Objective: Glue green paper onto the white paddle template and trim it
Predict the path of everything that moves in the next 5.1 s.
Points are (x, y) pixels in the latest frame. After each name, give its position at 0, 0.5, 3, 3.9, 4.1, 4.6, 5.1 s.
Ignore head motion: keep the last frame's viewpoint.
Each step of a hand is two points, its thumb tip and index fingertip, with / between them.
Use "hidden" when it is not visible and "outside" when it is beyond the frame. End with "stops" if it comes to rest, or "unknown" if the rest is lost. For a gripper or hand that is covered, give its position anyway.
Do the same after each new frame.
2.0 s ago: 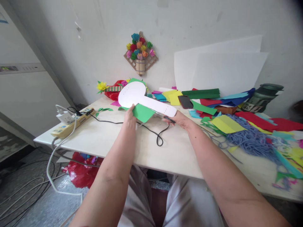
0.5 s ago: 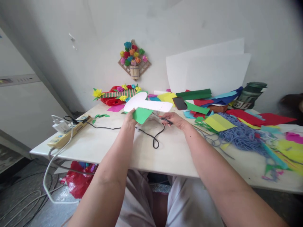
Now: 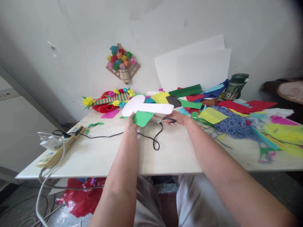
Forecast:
right hand: (164, 122)/(163, 122) (164, 122)/(162, 121) (161, 123)/(160, 121) (160, 121)/(157, 118) (160, 121)/(157, 118) (159, 122)/(158, 119) (159, 122)/(161, 120)

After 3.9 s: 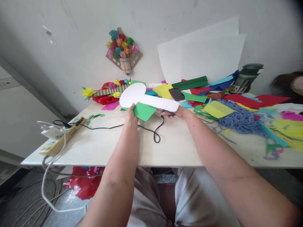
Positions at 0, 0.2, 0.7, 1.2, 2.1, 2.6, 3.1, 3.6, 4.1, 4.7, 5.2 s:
right hand: (161, 113)/(159, 110) (161, 113)/(159, 110) (160, 114)/(159, 111) (160, 114)/(162, 112) (159, 115)/(160, 113) (156, 115)/(158, 113) (156, 115)/(159, 114) (156, 115)/(158, 114) (156, 112)/(159, 114) (154, 114)/(158, 114) (156, 115)/(158, 114)

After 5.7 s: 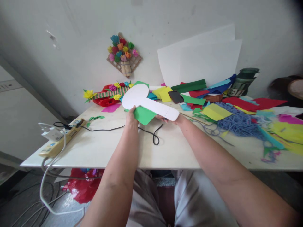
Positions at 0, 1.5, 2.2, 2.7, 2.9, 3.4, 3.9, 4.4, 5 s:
white paddle template with green paper glued on: (144, 101) (146, 96) (158, 101) (159, 102) (159, 102) (159, 102) (159, 102) (159, 102) (151, 81)
black-handled scissors: (163, 119) (164, 103) (168, 106) (172, 111) stops
green paper offcut: (144, 115) (145, 117) (144, 121) (147, 121) (147, 121) (148, 120) (186, 91) (194, 99) (194, 99)
left hand: (136, 106)/(135, 105) (132, 104)/(136, 106) (139, 104)/(141, 110) (138, 103)/(138, 110) (137, 103)/(137, 110) (136, 101)/(137, 108) (139, 100)/(142, 106) (138, 102)/(141, 107) (142, 102)/(146, 106)
right hand: (155, 117)/(155, 116) (162, 110)/(163, 104) (167, 111)/(167, 106) unknown

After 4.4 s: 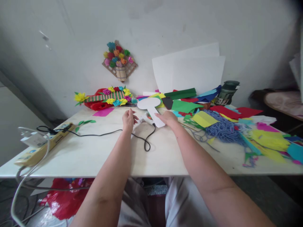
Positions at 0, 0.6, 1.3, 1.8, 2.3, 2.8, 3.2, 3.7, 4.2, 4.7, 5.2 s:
white paddle template with green paper glued on: (151, 108) (143, 88) (123, 94) (113, 96) (119, 97) (120, 97) (122, 96) (117, 104) (128, 102) (123, 106) (125, 105)
left hand: (131, 108)/(134, 113) (135, 108)/(138, 111) (131, 107)/(133, 109) (122, 104)/(133, 102) (120, 106)/(134, 106) (127, 107)/(133, 105) (130, 107)/(135, 106) (121, 107)/(126, 106) (131, 108)/(136, 108) (127, 107)/(129, 107) (131, 109)/(134, 109)
right hand: (155, 114)/(162, 116) (153, 111)/(155, 114) (145, 119)/(145, 120) (140, 123)/(141, 114) (140, 120)/(140, 122) (140, 124)/(142, 124) (142, 124)/(145, 124) (142, 127)/(146, 127) (139, 122)/(143, 126) (139, 125)/(141, 128) (139, 124)/(143, 125)

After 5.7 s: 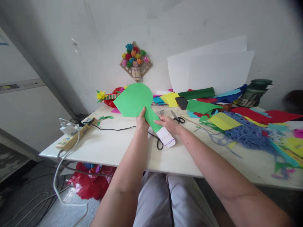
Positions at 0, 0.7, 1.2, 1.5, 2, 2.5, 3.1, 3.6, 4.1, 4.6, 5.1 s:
white paddle template with green paper glued on: (144, 108) (148, 105) (148, 106) (148, 107) (149, 105) (151, 106) (153, 105) (155, 104) (148, 100) (147, 100) (147, 98)
left hand: (145, 107)/(146, 106) (150, 108)/(149, 107) (151, 109)/(149, 107) (151, 110)/(149, 107) (154, 110)/(152, 108) (153, 108)/(152, 106) (158, 111)/(156, 108) (161, 112)/(160, 112) (157, 110)/(157, 110) (154, 109)/(154, 110) (146, 106)/(154, 106)
right hand: (154, 123)/(157, 125) (156, 118)/(161, 121) (156, 119)/(160, 122) (156, 119)/(158, 122) (157, 118)/(159, 120) (157, 119)/(159, 121) (158, 118)/(160, 120) (160, 117)/(160, 117) (159, 118)/(160, 119) (159, 119)/(157, 120) (159, 119)/(157, 119)

